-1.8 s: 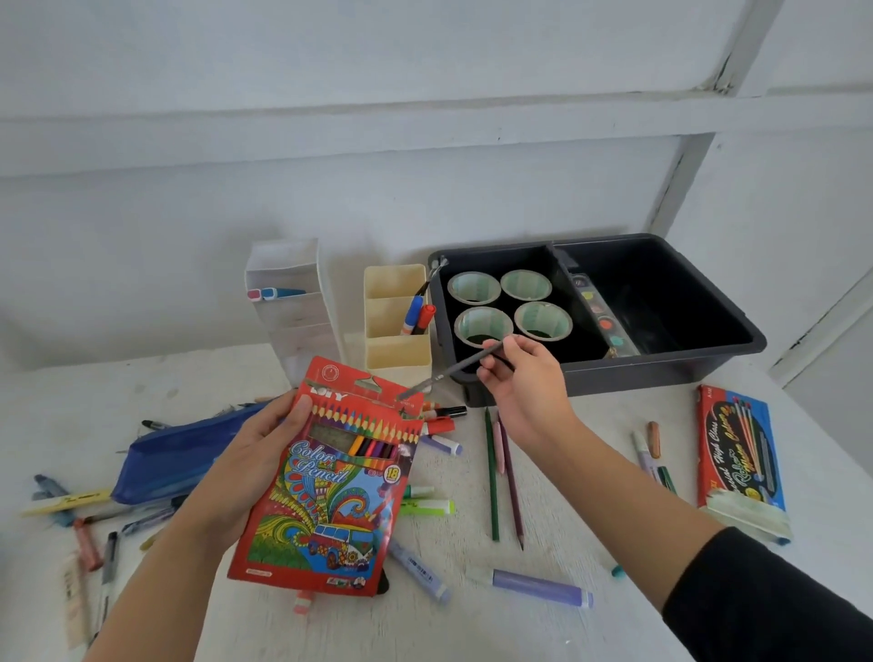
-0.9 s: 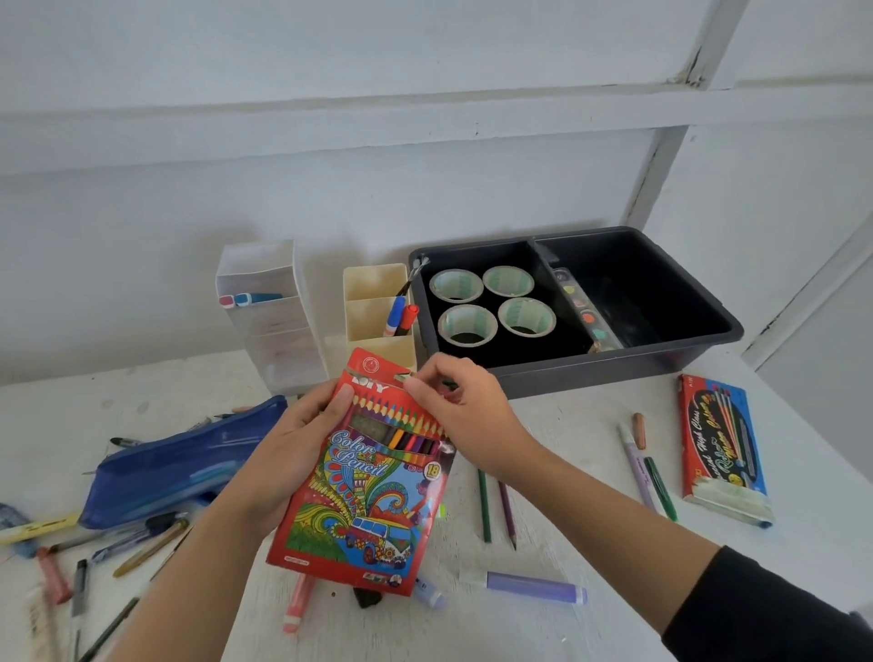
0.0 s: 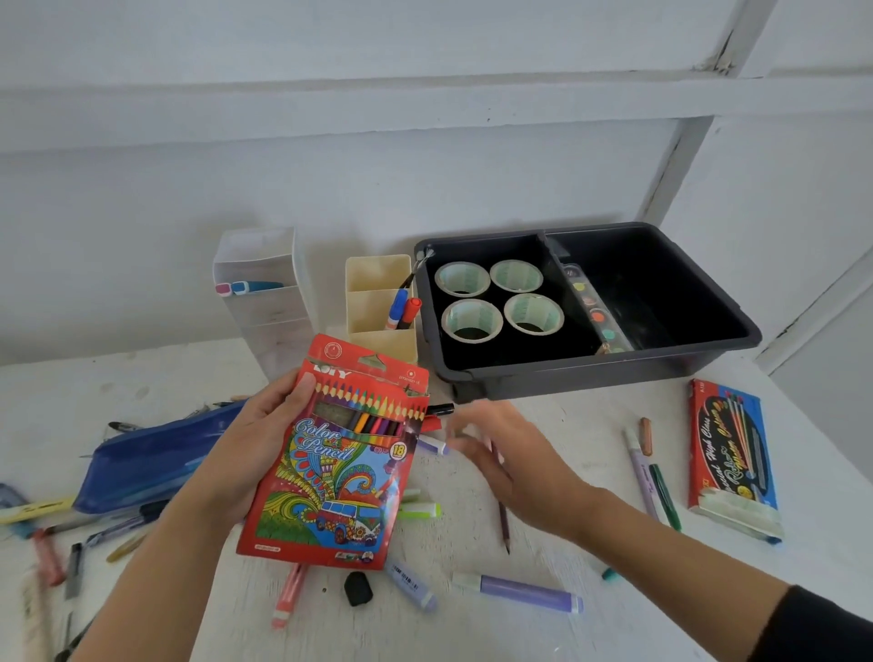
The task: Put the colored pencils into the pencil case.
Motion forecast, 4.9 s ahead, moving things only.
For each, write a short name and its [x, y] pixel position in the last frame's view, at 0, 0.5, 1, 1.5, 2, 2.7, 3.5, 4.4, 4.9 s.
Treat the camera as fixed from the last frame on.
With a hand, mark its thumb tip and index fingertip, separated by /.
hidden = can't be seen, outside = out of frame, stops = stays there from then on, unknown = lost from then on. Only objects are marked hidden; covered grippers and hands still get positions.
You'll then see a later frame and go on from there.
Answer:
red colored pencil box: [338, 453] [324, 483] [332, 481] [332, 474] [344, 471] [338, 476] [294, 492] [211, 589] [146, 654]
green colored pencil: [464, 424] [441, 348] [392, 353] [405, 359] [401, 360] hidden hidden hidden hidden
maroon colored pencil: [501, 502] [501, 502] [501, 502] [501, 502] [501, 502] [501, 502] [444, 444] [202, 431] hidden
left hand: [314, 378]/[327, 378] [320, 397]/[331, 386] [324, 405]/[332, 380] [327, 385]/[340, 379] [336, 374]/[351, 373] [320, 384]/[334, 386] [263, 401]/[273, 401] [213, 476]/[239, 464] [141, 523]/[172, 510]
right hand: [454, 437]/[448, 433] [378, 391]/[360, 394] [386, 337]/[410, 313] [413, 342]/[415, 345] [385, 359]/[394, 337] [497, 504]/[474, 502] [425, 389]/[421, 387] [259, 401]/[256, 395] [167, 492]/[189, 489]

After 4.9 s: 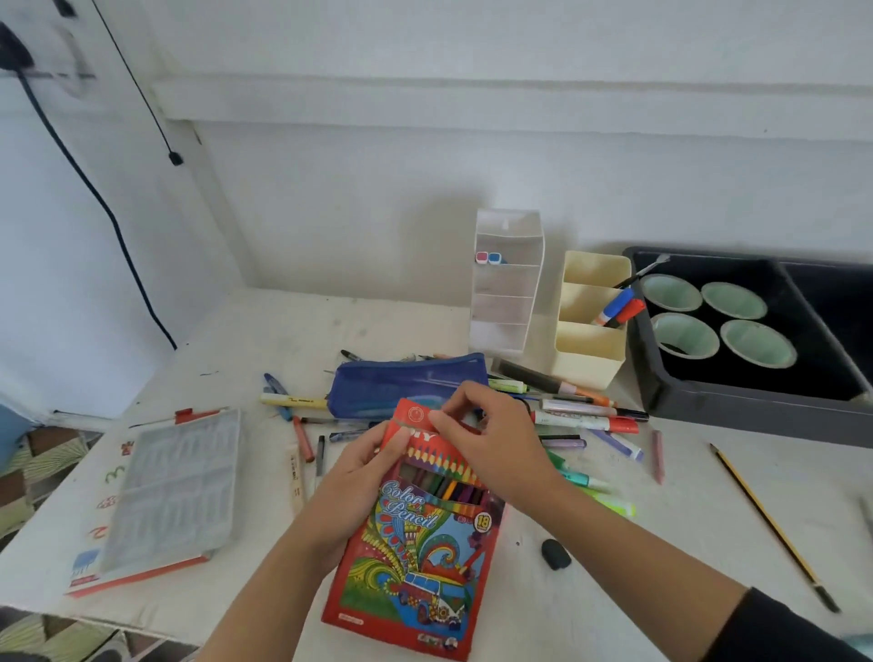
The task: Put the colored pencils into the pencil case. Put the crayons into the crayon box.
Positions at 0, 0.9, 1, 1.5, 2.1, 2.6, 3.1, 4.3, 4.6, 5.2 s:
red colored pencil box: [420, 532] [454, 533] [449, 518] [329, 449] [252, 312] [270, 329] [262, 339] stops
light blue crayon: [278, 404] [278, 404] [278, 404] [278, 404] [278, 404] [278, 404] [278, 404] [277, 406] [276, 397] [131, 468]
dark blue crayon: [277, 386] [277, 386] [277, 386] [277, 386] [277, 386] [277, 386] [277, 386] [293, 370] [298, 359] [197, 444]
left hand: [412, 430]/[425, 428] [404, 481]/[405, 460] [414, 502]/[410, 476] [298, 453]/[285, 421] [234, 310]/[228, 282] [248, 342]/[245, 325] [244, 373]/[244, 372] [254, 403]/[261, 395] [258, 395]/[257, 392] [125, 434]/[131, 423]
right hand: [429, 412]/[443, 415] [457, 466]/[477, 426] [461, 453]/[483, 414] [359, 428]/[364, 398] [271, 318]/[284, 290] [289, 329]/[303, 315] [272, 373]/[284, 376] [296, 365]/[295, 365] [303, 362]/[301, 362] [190, 449]/[195, 445]

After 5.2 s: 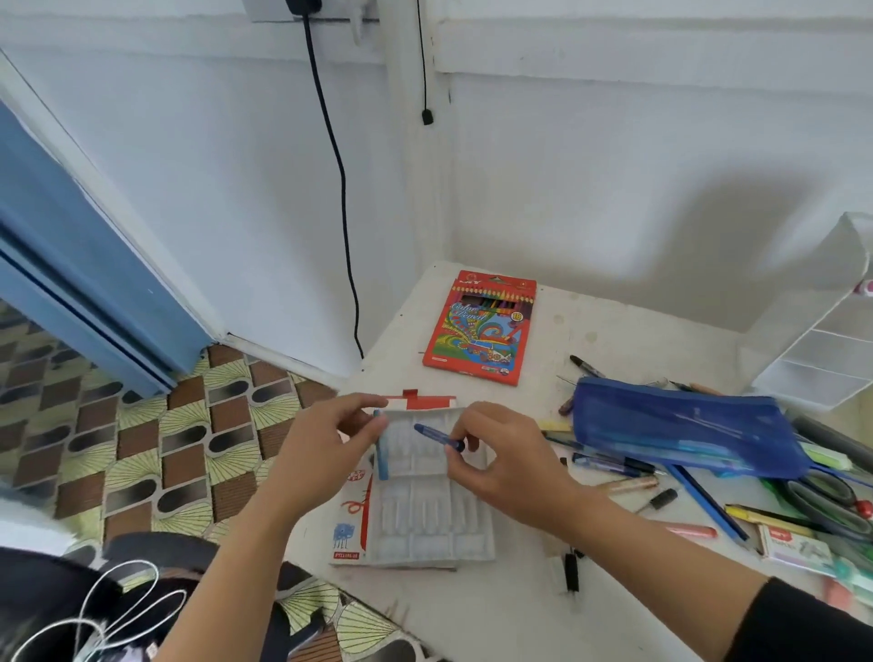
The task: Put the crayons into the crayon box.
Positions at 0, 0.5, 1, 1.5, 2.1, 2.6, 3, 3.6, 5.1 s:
light blue crayon: [381, 448] [383, 443] [387, 432] [391, 417] stops
dark blue crayon: [438, 437] [403, 437] [405, 429] [411, 424] stops
orange-red crayon: [541, 459] [541, 459] [541, 459] [541, 459] [541, 459] [541, 459] [551, 478] [540, 478] hidden
white plastic crayon tray: [430, 486] [430, 486] [423, 487] [405, 474] [426, 467] stops
blue translucent pencil pouch: [685, 429] [685, 429] [685, 429] [685, 429] [685, 429] [685, 429] [676, 430] [708, 444] [762, 528]
left hand: [385, 416]/[390, 405] [386, 414]/[384, 416] [394, 439]/[387, 427] [368, 427]/[361, 405] [401, 421]/[390, 403] [479, 426]/[483, 419] [558, 460]/[567, 468] [566, 484]/[557, 472] [563, 380]/[562, 383]
right hand: [451, 450]/[459, 448] [390, 457]/[404, 453] [404, 452]/[400, 453] [394, 449]/[388, 434] [436, 440]/[428, 422] [546, 383]/[539, 381] [635, 458]/[631, 416] [656, 467]/[677, 467] [597, 395]/[577, 377]

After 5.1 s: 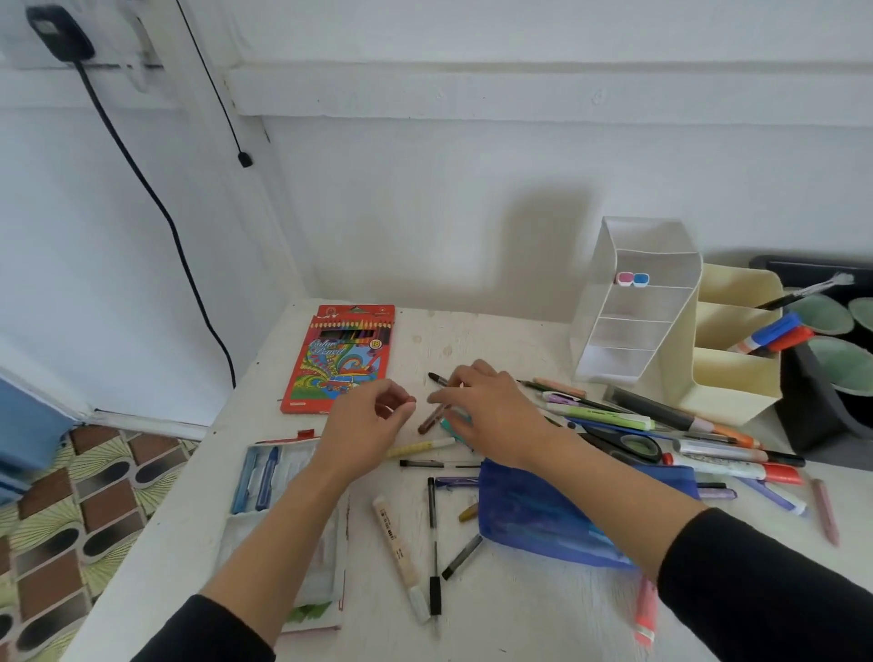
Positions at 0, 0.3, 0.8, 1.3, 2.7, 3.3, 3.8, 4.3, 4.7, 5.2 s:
orange-red crayon: hidden [359, 417] [242, 446] [253, 467] [248, 485] [257, 485] [255, 484] [248, 484] [259, 481] [262, 471]
brown crayon: [434, 418] [428, 425] [311, 455] [281, 480] [280, 489] [284, 490] [284, 486] [279, 480] [284, 478] [286, 470]
left hand: [413, 401]/[412, 404] [363, 384]/[365, 384] [243, 471]/[243, 448] [229, 511]/[261, 480] [248, 506]/[263, 477] [254, 505]/[262, 475] [258, 494]/[269, 472] [255, 476]/[272, 456] [283, 442]/[286, 443] [284, 439]/[292, 438]
right hand: [444, 409]/[427, 395] [427, 410]/[418, 412] [315, 451]/[302, 449] [295, 483]/[272, 481] [307, 491]/[289, 490] [318, 503]/[288, 481] [316, 503]/[289, 484] [316, 485]/[280, 471] [316, 494]/[289, 478] [324, 477]/[292, 467]

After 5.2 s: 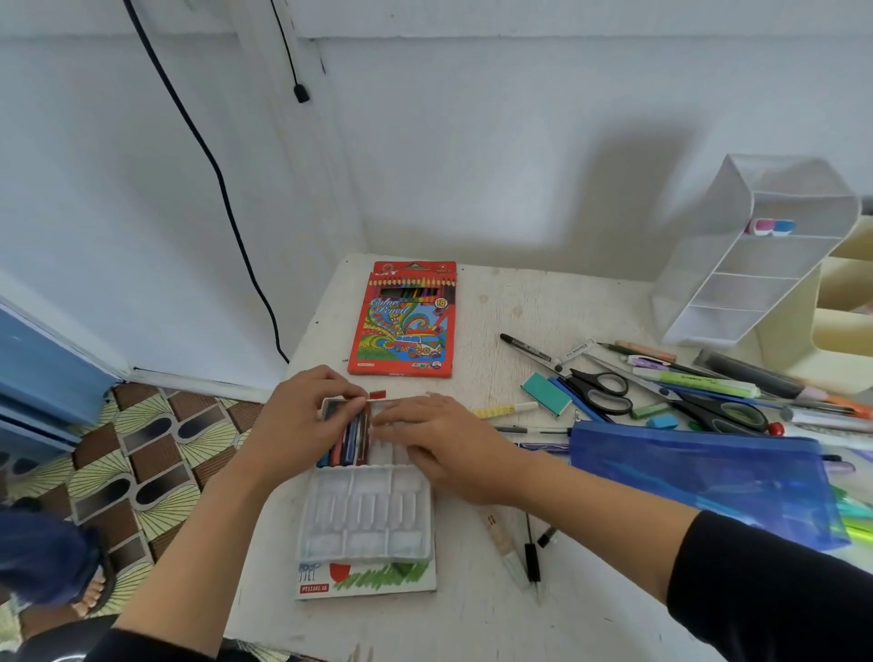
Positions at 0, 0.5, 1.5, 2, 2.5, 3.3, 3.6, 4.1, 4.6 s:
pale yellow highlighter: [499, 410] [500, 410] [484, 363] [481, 331] [736, 307] [806, 276] [808, 299] [855, 245] [827, 237]
beige highlighter: [502, 543] [502, 543] [500, 523] [565, 431] outside outside outside [841, 229] outside
left hand: [361, 400]/[369, 399] [494, 413]/[494, 396] [475, 380]/[472, 380] [476, 352]/[479, 348] [741, 315]/[741, 309] [810, 248]/[801, 265] [810, 257]/[796, 278] [834, 222]/[841, 223] [785, 200]/[783, 203]
right hand: [408, 440]/[373, 429] [561, 414]/[551, 410] [466, 505]/[504, 492] [541, 404]/[557, 423] outside outside [865, 250]/[854, 229] [820, 243]/[832, 227] outside/[867, 219]

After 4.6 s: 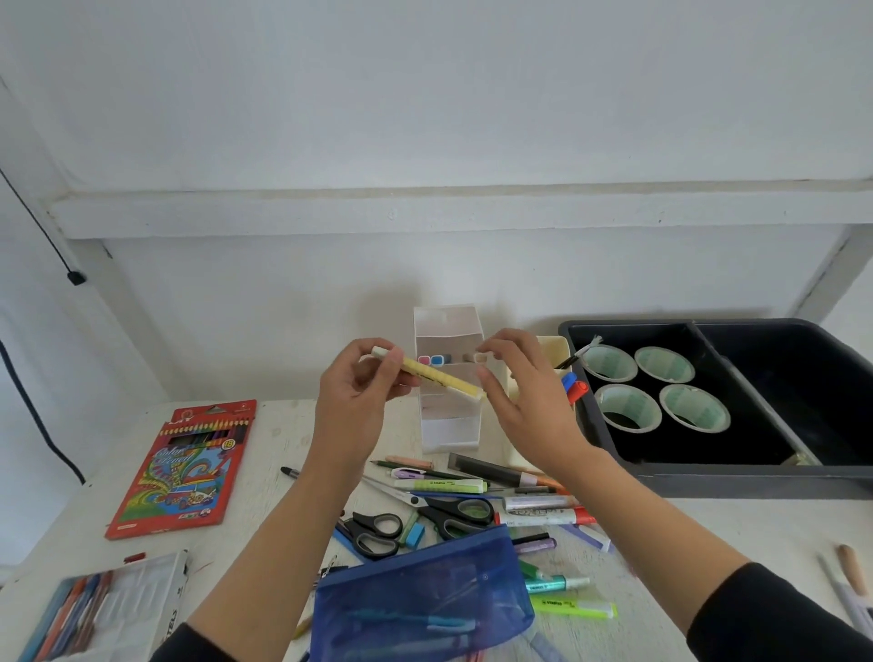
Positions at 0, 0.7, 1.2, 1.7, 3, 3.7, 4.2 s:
pale yellow highlighter: [430, 374] [497, 332] [491, 357] [468, 361] [450, 360] stops
left hand: [395, 352]/[400, 352] [412, 347]/[427, 330] [430, 359]/[445, 350] [433, 357]/[446, 351] [442, 364]/[452, 355] [426, 360]/[431, 360] [425, 358]/[433, 360]
right hand: [482, 365]/[477, 352] [531, 339]/[524, 338] [512, 353]/[513, 350] [467, 367]/[474, 356] [481, 366]/[477, 349] [468, 361]/[469, 361] [469, 364]/[471, 362]

